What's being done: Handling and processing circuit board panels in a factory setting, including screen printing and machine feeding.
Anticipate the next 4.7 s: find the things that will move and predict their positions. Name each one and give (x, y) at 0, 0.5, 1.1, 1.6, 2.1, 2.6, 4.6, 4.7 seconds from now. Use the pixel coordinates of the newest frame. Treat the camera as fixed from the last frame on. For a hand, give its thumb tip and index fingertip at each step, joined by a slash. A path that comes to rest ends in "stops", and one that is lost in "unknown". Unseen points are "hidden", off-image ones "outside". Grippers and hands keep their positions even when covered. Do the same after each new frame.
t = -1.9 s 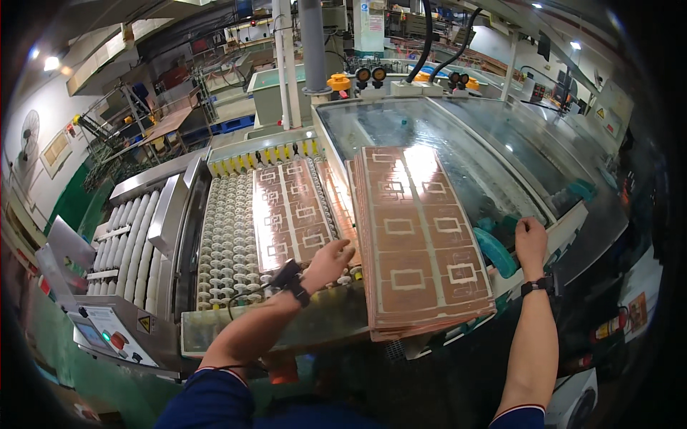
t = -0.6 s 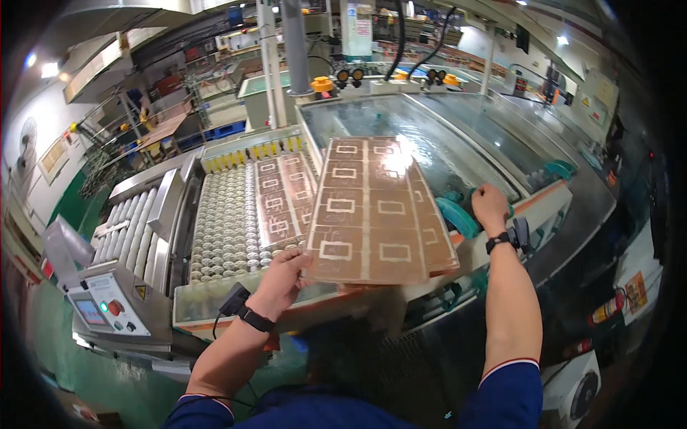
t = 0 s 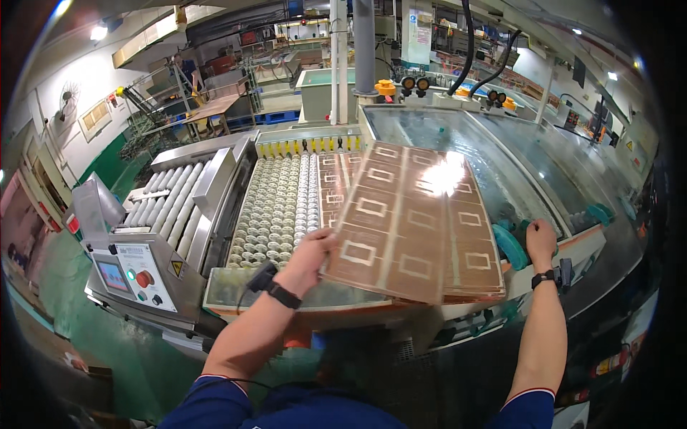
copper circuit board panel: (395, 218) (286, 204) (291, 202) (296, 200) (331, 184) stops
copper circuit board panel: (468, 231) (468, 231) (468, 231) (468, 231) (468, 231) (421, 209) stops
left hand: (336, 238)/(342, 233) (252, 235)/(256, 235) (303, 261)/(293, 233) (306, 259)/(297, 233) (368, 249)/(354, 231) (361, 233)/(364, 234) (347, 242)/(349, 239) (351, 241)/(358, 241)

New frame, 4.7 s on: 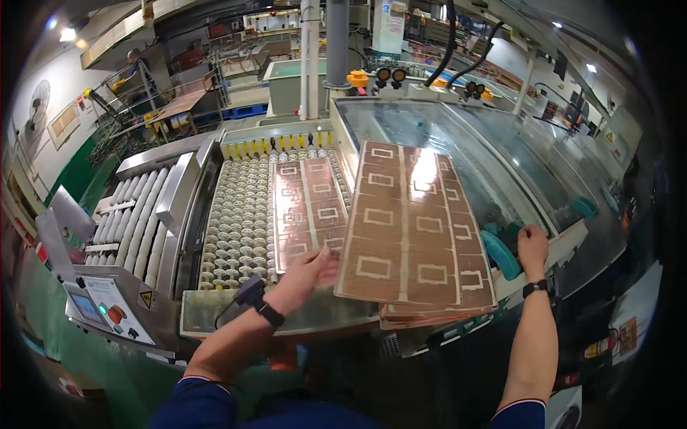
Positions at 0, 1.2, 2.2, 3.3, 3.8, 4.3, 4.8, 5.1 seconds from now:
copper circuit board panel: (404, 220) (250, 195) (263, 204) (297, 199) stops
copper circuit board panel: (466, 241) (466, 241) (466, 241) (466, 241) (466, 241) (410, 226) (413, 225) (420, 229)
left hand: (329, 256)/(336, 254) (216, 239)/(219, 230) (268, 254)/(249, 238) (336, 271)/(335, 257) (376, 282)/(377, 259) (314, 253)/(321, 254) (342, 279)/(341, 283) (349, 284)/(346, 285)

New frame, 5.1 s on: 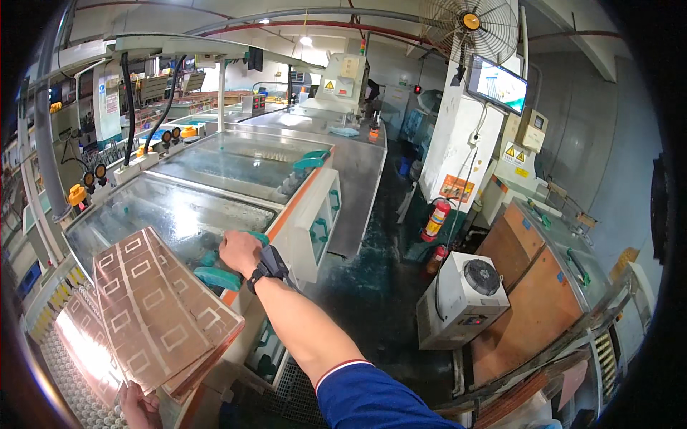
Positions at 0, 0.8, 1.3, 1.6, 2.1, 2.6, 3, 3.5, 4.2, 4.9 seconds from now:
copper circuit board panel: (143, 309) (141, 311) (134, 311) (138, 311) (140, 312) (140, 313) (140, 314) (140, 316) (98, 341) (92, 365)
left hand: (141, 387)/(144, 388) (149, 393)/(149, 397) (126, 386)/(128, 384) (138, 390)/(140, 385) (141, 390)/(140, 381) (141, 389)/(137, 377) (141, 393)/(129, 374) (121, 377)/(126, 368) (102, 385)/(102, 377) (104, 405)/(106, 404)
right hand: (226, 242)/(229, 242) (225, 243)/(229, 242) (226, 243)/(230, 243) (226, 244)/(230, 244) (227, 243)/(230, 244) (227, 244)/(231, 244) (227, 244)/(231, 245) (228, 245)/(230, 246) (240, 238)/(244, 237) (243, 238)/(245, 238)

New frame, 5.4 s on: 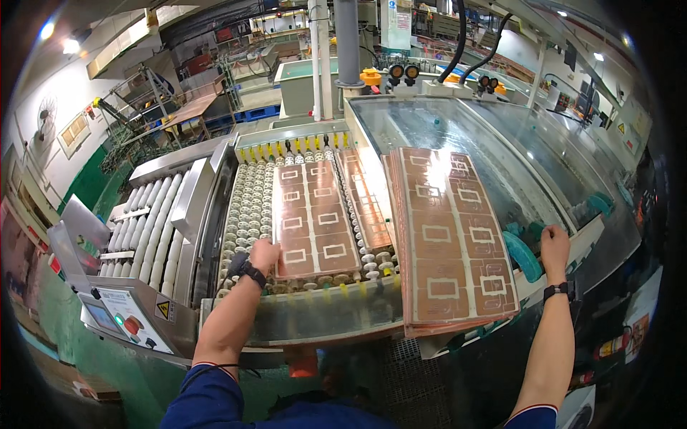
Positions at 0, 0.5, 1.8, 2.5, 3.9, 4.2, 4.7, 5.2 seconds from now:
copper circuit board panel: (312, 218) (321, 217) (330, 211) (330, 211) (354, 210) (361, 210) stops
copper circuit board panel: (456, 233) (456, 233) (390, 225) (266, 212) (286, 208) (289, 209) (297, 208) (318, 212)
left hand: (277, 245)/(273, 246) (311, 261)/(298, 248) (309, 253)/(318, 244) (238, 253)/(237, 248) (353, 263)/(343, 245) (332, 257)/(320, 238) (336, 264)/(329, 248) (375, 267)/(369, 248)

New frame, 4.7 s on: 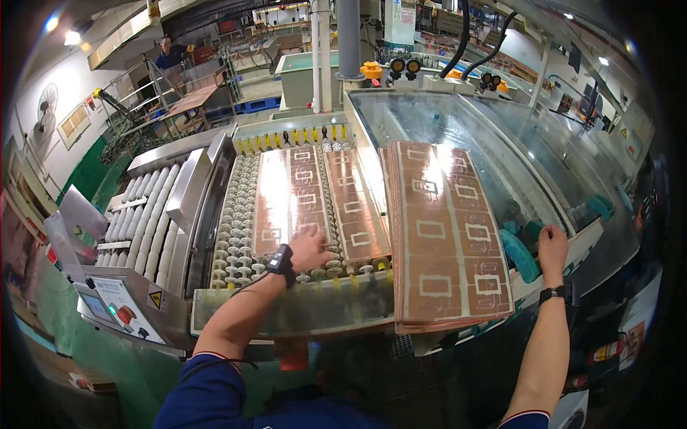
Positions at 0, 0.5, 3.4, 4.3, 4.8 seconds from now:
copper circuit board panel: (291, 199) (352, 191) stops
copper circuit board panel: (452, 228) (452, 228) hidden (416, 226) (326, 204)
left hand: (330, 257)/(323, 241) (368, 261)/(363, 242) (324, 332)/(331, 333) (364, 257)/(371, 254) (271, 235)/(278, 229)

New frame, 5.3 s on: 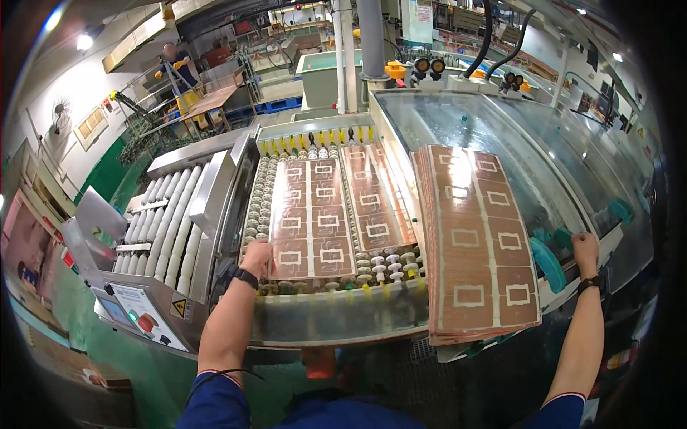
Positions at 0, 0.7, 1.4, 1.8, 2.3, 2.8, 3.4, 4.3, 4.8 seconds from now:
copper circuit board panel: (309, 217) (319, 218) (333, 214) (366, 222) stops
copper circuit board panel: (485, 238) (485, 238) (485, 238) (485, 238) (437, 224) (436, 225) (447, 232) (295, 199) (294, 207)
left hand: (271, 245)/(277, 244) (284, 244)/(277, 235) (348, 277)/(335, 244) (438, 303)/(422, 263) (367, 270)/(375, 266) (378, 281)/(385, 272) (388, 293)/(394, 284) (258, 247)/(264, 239) (259, 243)/(253, 242)

